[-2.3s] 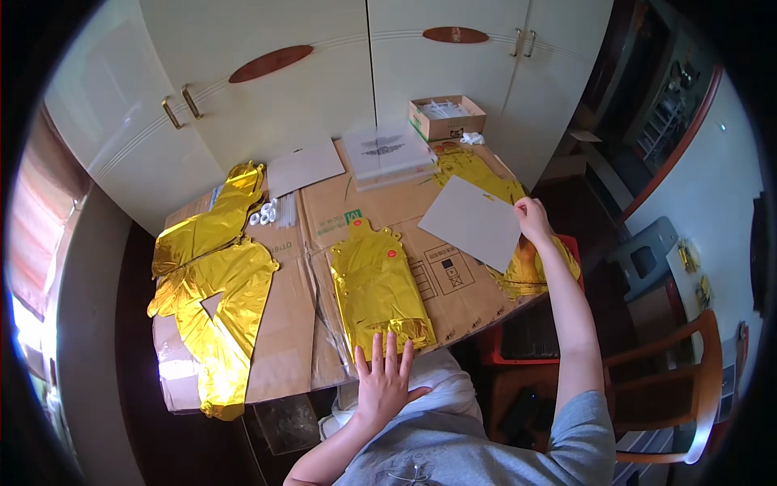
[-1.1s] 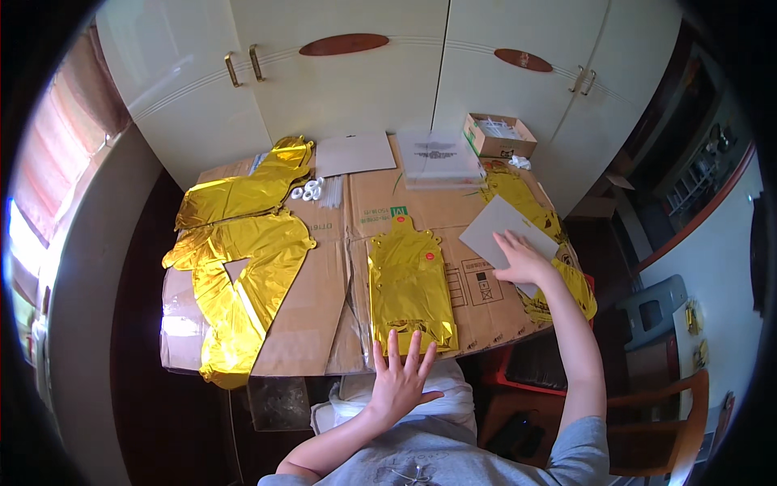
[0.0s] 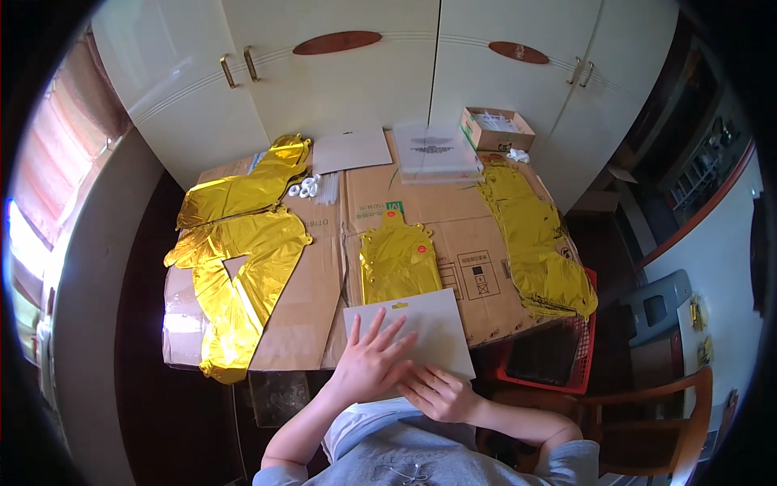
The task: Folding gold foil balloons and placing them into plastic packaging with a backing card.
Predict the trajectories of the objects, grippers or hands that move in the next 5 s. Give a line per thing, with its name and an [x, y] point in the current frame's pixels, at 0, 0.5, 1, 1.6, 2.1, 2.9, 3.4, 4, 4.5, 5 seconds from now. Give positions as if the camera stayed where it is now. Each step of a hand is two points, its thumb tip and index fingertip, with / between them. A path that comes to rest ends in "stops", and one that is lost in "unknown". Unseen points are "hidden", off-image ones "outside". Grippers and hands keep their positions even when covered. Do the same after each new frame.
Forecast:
folded gold foil balloon: [399, 265] [399, 265] [399, 265] [394, 252] [393, 252] [392, 251] [394, 254] [396, 251] [393, 251] [397, 299]
white backing card: [409, 343] [406, 334] [406, 327] [406, 323] [406, 319] hidden hidden [405, 322] [405, 325] [405, 329]
left hand: [407, 365]/[411, 333] [417, 354]/[418, 322] [419, 346]/[418, 314] unknown
right hand: [415, 397]/[403, 384] [447, 293]/[438, 281] [444, 283]/[436, 270] [420, 247]/[422, 226] [415, 241]/[421, 219] [420, 264]/[426, 257] [415, 265]/[416, 259] [414, 257]/[422, 262] [416, 262]/[416, 262] [434, 295]/[418, 289]

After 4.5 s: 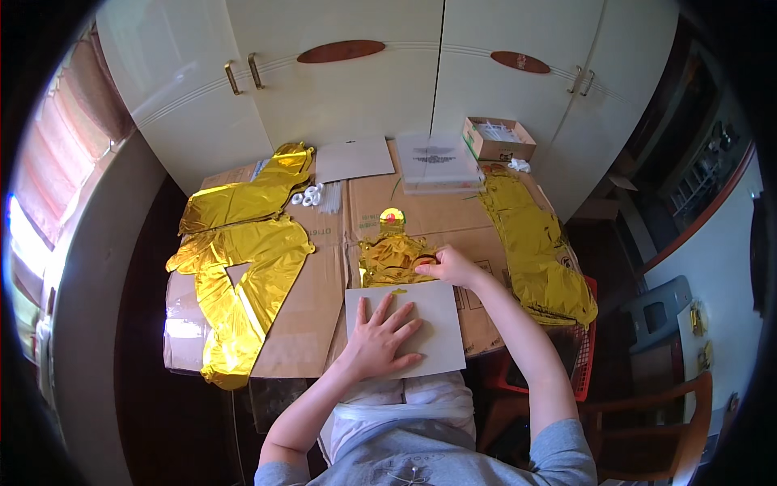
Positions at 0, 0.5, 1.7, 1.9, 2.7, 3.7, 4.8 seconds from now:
folded gold foil balloon: [396, 260] [400, 308] [409, 311] [411, 310] [408, 312] [406, 325] [412, 326]
white backing card: [407, 334] [407, 337] [406, 335] [406, 335] [406, 335] [408, 342] [531, 272]
right hand: [417, 271]/[418, 271] [435, 304]/[420, 298] [433, 354]/[428, 312] [431, 354]/[427, 313] [420, 311]/[422, 284] [419, 329]/[428, 297] [555, 313]/[546, 303]

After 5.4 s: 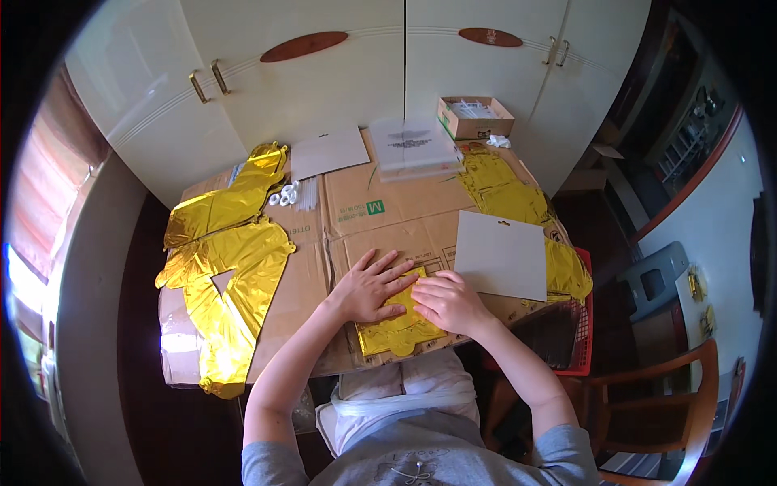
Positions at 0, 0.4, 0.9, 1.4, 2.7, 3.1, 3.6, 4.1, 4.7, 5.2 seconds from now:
left hand: [405, 310]/[416, 273] [405, 307]/[408, 266] [428, 334]/[407, 297] [429, 335]/[402, 300] [403, 323]/[374, 293] [403, 323]/[374, 292] [401, 325]/[374, 291] [393, 314]/[371, 285] [402, 307]/[377, 266] [405, 310]/[397, 273]
right hand: [419, 308]/[417, 295] [424, 300]/[424, 288] [428, 297]/[426, 285] [399, 308]/[388, 273] [400, 311]/[390, 270] [402, 311]/[392, 269] [389, 315]/[381, 279] [391, 314]/[381, 279] [391, 314]/[381, 279] [440, 280]/[423, 267]

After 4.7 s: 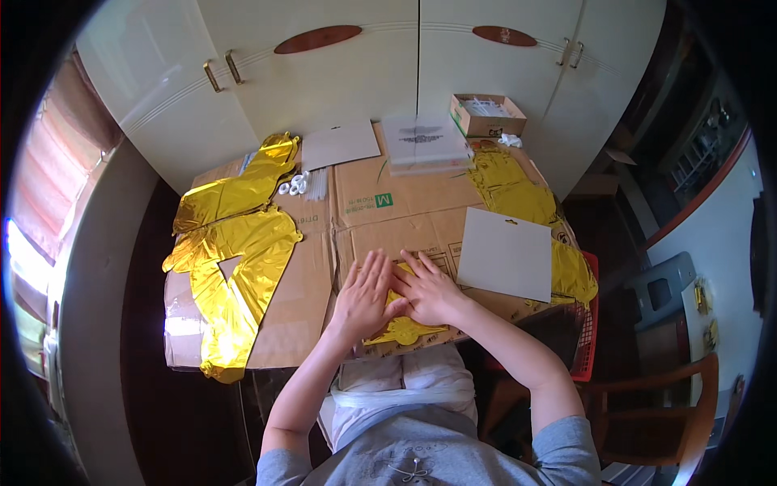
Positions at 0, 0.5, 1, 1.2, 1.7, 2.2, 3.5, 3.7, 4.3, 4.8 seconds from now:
folded gold foil balloon: [398, 309] [407, 304] [407, 304] [406, 304] [405, 304] [399, 303] [400, 301] [402, 302] [405, 321] [398, 333]
left hand: [406, 300]/[384, 257] [410, 304]/[403, 266] [411, 306]/[415, 274] [411, 307]/[415, 274] [407, 302]/[415, 274] [400, 292]/[405, 266] [399, 281]/[403, 264] [403, 296]/[411, 272] [420, 334]/[433, 298] [403, 363]/[413, 337]
right hand: [395, 307]/[387, 271] [446, 276]/[430, 261] [444, 294]/[436, 280] [439, 338]/[436, 326] [435, 338]/[431, 328] [408, 328]/[408, 300] [410, 326]/[411, 322] [406, 338]/[406, 323] [416, 359]/[412, 347] [419, 383]/[416, 363]

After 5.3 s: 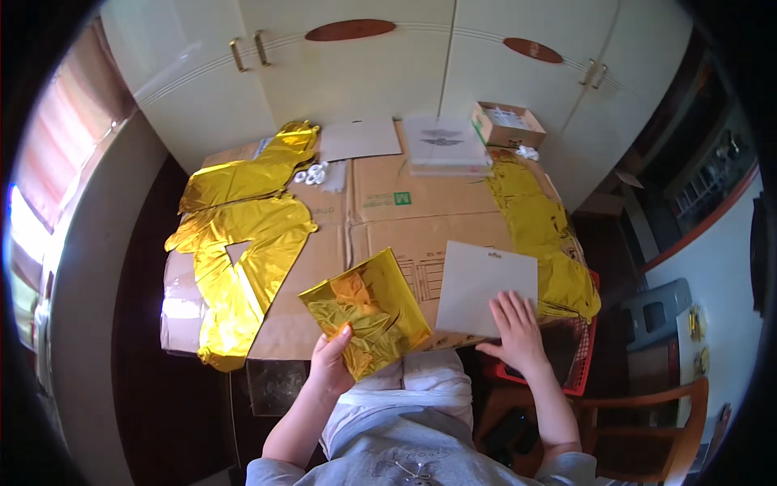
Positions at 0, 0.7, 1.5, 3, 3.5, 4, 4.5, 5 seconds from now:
folded gold foil balloon: [367, 313] [409, 337] [366, 331] [417, 333] [396, 347] [385, 342] [359, 294] [363, 309]
white backing card: [488, 290] [426, 311] [433, 315] [422, 325] [401, 336] [394, 329] [369, 275] [375, 293]
left hand: [347, 330]/[359, 312] [386, 342]/[401, 328] [344, 340]/[360, 326] [398, 365]/[406, 366] [380, 363]/[389, 360] [365, 370]/[370, 359] [347, 320]/[350, 330] [350, 336]/[352, 333]
right hand: [485, 341]/[496, 303] [460, 321]/[447, 308] [441, 331]/[441, 309] [420, 334]/[420, 282] [398, 352]/[394, 295] [506, 177]/[509, 169] [529, 154]/[531, 156] [443, 193]/[450, 162]

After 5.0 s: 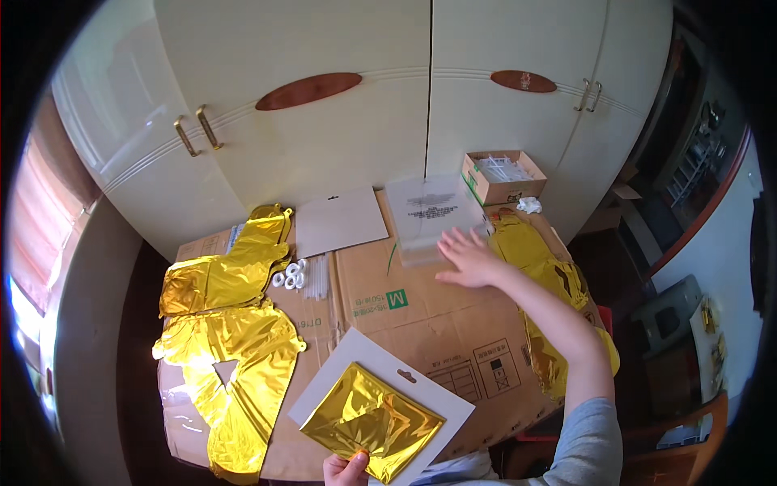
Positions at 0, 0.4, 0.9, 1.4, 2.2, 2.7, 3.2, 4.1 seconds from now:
folded gold foil balloon: [370, 422] [371, 448] [378, 467] [401, 473] [380, 480] [395, 479] [393, 464] [397, 456]
white backing card: [380, 409] [378, 438] [384, 459] [409, 466] [387, 473] [403, 473] [398, 456] [399, 447]
clear plastic packaging bag: [437, 219] [446, 308] [445, 360] [441, 362] [448, 383] [454, 385] [458, 392] [437, 400]
left hand: [361, 450]/[363, 447] [359, 477]/[361, 469] outside/[372, 482] outside outside outside outside/[390, 481] [398, 480]/[405, 472]
right hand: [440, 275]/[444, 235] [432, 381]/[439, 339] [438, 410]/[437, 389] [442, 408]/[441, 398] [446, 426]/[449, 424] [434, 420]/[439, 416] [425, 425]/[427, 421] [418, 437]/[421, 437]

